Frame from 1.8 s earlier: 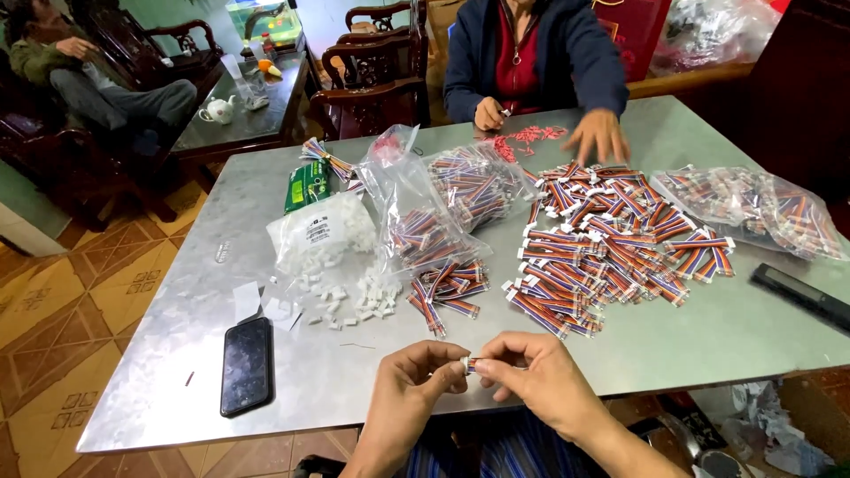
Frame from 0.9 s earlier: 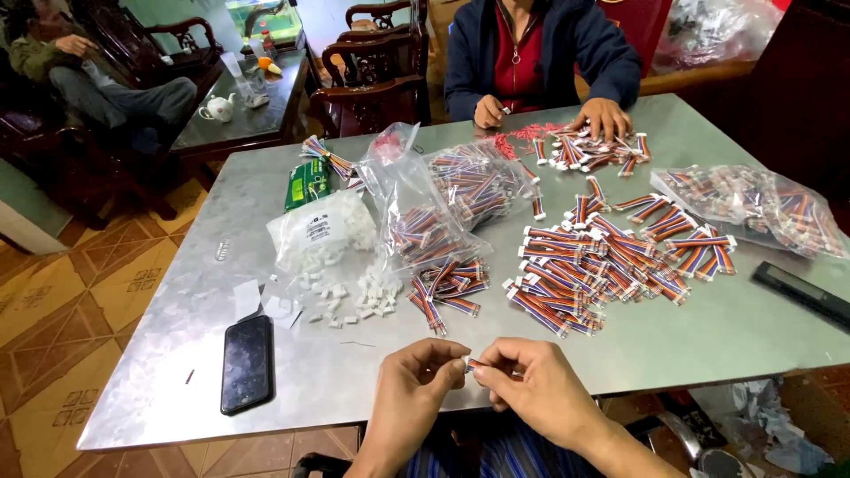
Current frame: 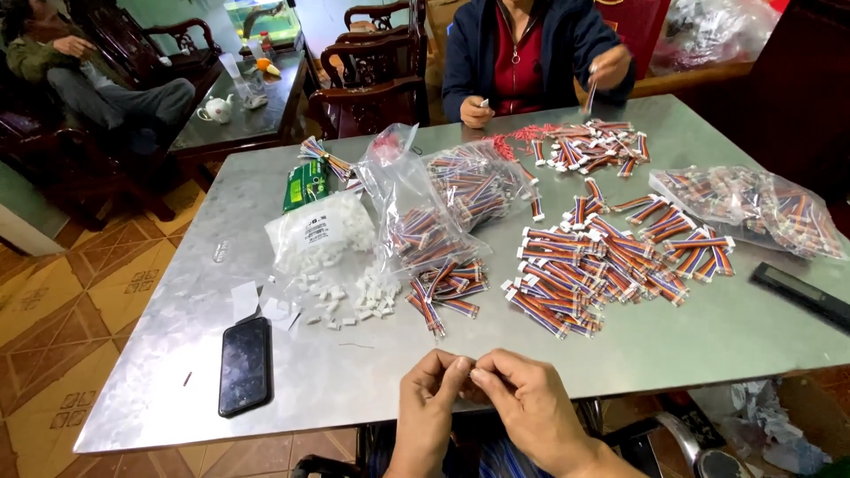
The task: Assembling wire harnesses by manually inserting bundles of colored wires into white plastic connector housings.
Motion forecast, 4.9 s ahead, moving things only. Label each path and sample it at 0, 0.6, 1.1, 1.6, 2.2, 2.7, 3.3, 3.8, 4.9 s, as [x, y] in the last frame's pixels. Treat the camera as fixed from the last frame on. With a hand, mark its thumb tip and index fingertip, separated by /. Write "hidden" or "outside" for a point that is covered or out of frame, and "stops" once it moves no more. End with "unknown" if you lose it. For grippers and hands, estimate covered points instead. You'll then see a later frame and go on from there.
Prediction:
striped ribbon wire bundle: [478, 374] [512, 340] hidden hidden [532, 310] stops
white plastic connector housing: [473, 353] [486, 339] hidden hidden [511, 285] stops
striped ribbon wire bundle: hidden hidden [453, 311] [474, 321] [458, 328] [454, 332] [471, 373] [465, 365] [486, 348]
left hand: [468, 361]/[472, 377] [451, 350]/[452, 340] [454, 356]/[445, 322] [450, 353]/[441, 315] [472, 360]/[473, 357] [459, 361]/[464, 372] [457, 360]/[457, 352] [459, 350]/[458, 356] [396, 340]/[397, 326]
right hand: [473, 375]/[474, 391] [495, 347]/[490, 356] [462, 323]/[463, 308] [477, 317]/[476, 327] [463, 334]/[467, 344] [451, 355]/[455, 358] [456, 361]/[472, 378] [462, 366]/[465, 385] [473, 350]/[473, 359]

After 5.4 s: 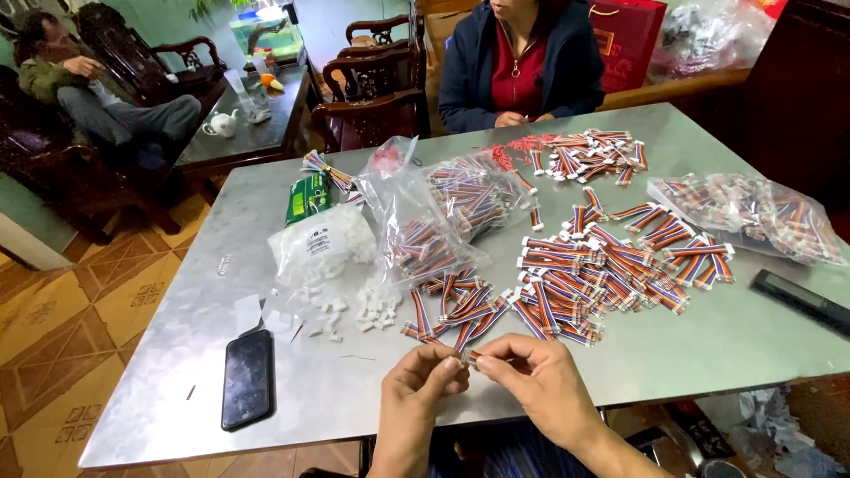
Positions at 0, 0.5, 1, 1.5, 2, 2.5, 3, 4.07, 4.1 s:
striped ribbon wire bundle: [486, 360] [486, 367] [485, 369] [492, 374] [482, 370] [479, 370] [476, 370] [533, 310] [534, 308]
white plastic connector housing: [460, 357] [459, 361] [464, 366] [465, 369] [464, 370] [464, 368] [460, 370] [515, 311] [516, 310]
left hand: [457, 360]/[458, 358] [453, 355]/[462, 347] [460, 362]/[470, 353] [461, 370]/[467, 357] [461, 370]/[469, 362] [463, 368]/[470, 359] [459, 365]/[466, 360] [493, 385]/[482, 354] [498, 389]/[485, 355]
right hand: [478, 360]/[474, 371] [476, 367]/[470, 379] [479, 369]/[482, 384] [478, 371]/[482, 386] [471, 373]/[473, 380] [474, 374]/[476, 383] [473, 371]/[478, 381] [521, 320]/[521, 314] [526, 316]/[527, 307]

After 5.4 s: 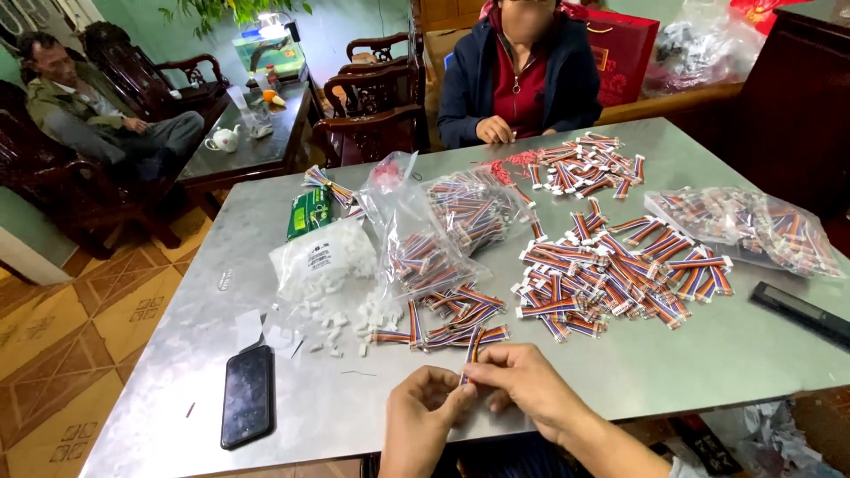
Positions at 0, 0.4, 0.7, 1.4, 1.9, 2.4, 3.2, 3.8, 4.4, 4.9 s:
striped ribbon wire bundle: [471, 353] [472, 361] [484, 383] [497, 434] [478, 380] [476, 380] [487, 387] stops
left hand: [474, 387]/[462, 388] [470, 390]/[471, 397] [482, 409]/[482, 417] [475, 389]/[470, 398] [427, 370]/[402, 354] [415, 392]/[421, 380] [454, 376]/[463, 362] [460, 382]/[472, 374] stops
right hand: [462, 368]/[470, 384] [460, 383]/[463, 388] [473, 377]/[492, 392] [478, 412]/[496, 424] [473, 384]/[471, 392] [470, 381]/[465, 387] [477, 385]/[475, 399] stops

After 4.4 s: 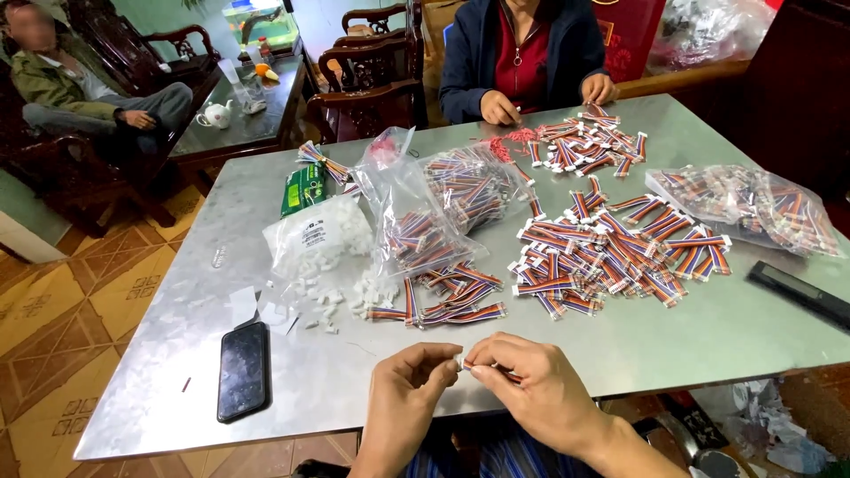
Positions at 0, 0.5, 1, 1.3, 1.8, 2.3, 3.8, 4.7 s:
striped ribbon wire bundle: [486, 366] [485, 362] [490, 364] [487, 362] [486, 365] [473, 372] [551, 316] [551, 316]
white plastic connector housing: [461, 362] [463, 359] [463, 361] [462, 361] [462, 363] hidden hidden [521, 297]
striped ribbon wire bundle: hidden hidden hidden hidden hidden hidden [461, 315] [474, 380]
left hand: [455, 363]/[462, 353] [460, 361]/[466, 349] [461, 360]/[468, 351] [462, 361]/[468, 355] [459, 358]/[465, 355] [464, 358]/[467, 374] [455, 355]/[449, 342] [457, 376]/[459, 370]
right hand: [473, 368]/[469, 377] [474, 365]/[474, 378] [469, 370]/[475, 381] [472, 368]/[477, 381] [470, 367]/[473, 370] [466, 373]/[466, 386] [470, 341]/[460, 329] [460, 370]/[472, 380]

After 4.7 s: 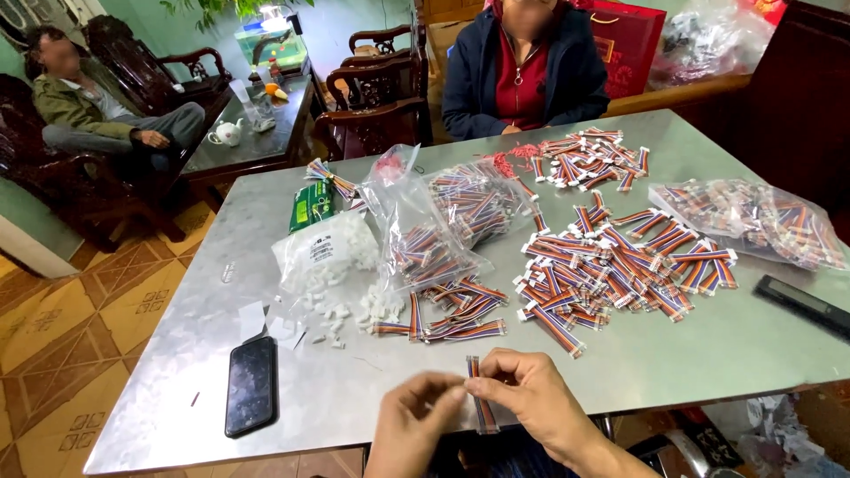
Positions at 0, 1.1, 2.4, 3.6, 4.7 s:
striped ribbon wire bundle: [481, 394] [489, 359] [488, 363] [493, 377] [488, 376]
left hand: [464, 390]/[465, 384] [441, 357]/[415, 324] [431, 361]/[437, 358] [457, 364]/[468, 357] [465, 373]/[473, 363]
right hand: [466, 384]/[478, 394] [481, 361]/[482, 371] [480, 364]/[475, 369] [479, 372]/[476, 386] [483, 376]/[484, 391]

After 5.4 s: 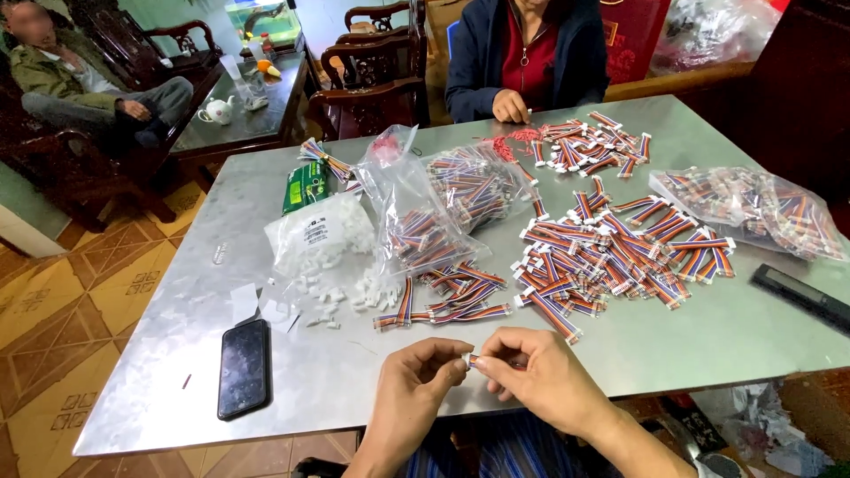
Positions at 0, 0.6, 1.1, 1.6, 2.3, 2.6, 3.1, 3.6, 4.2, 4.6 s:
striped ribbon wire bundle: [489, 361] [484, 368] [479, 375] [481, 374] [516, 344] [531, 330] [556, 308] stops
white plastic connector housing: [467, 360] [462, 363] hidden hidden hidden hidden [526, 298] stops
striped ribbon wire bundle: hidden hidden hidden hidden [480, 320] [488, 332] [478, 333] [479, 342] [484, 409] [468, 366]
left hand: [464, 361]/[472, 353] [459, 363]/[467, 357] [462, 364]/[467, 376] [466, 363]/[467, 379] [440, 347]/[418, 311] [453, 346]/[428, 307] [486, 364]/[482, 374] [482, 377]/[481, 387] [472, 369]/[470, 376] [457, 353]/[457, 363]
right hand: [475, 363]/[480, 373] [475, 371]/[475, 371] [468, 377]/[470, 391] [471, 377]/[478, 389] [497, 322]/[495, 322] [507, 331]/[511, 338] [470, 354]/[482, 350] [470, 366]/[478, 378] [465, 383]/[488, 397] [464, 370]/[463, 380]

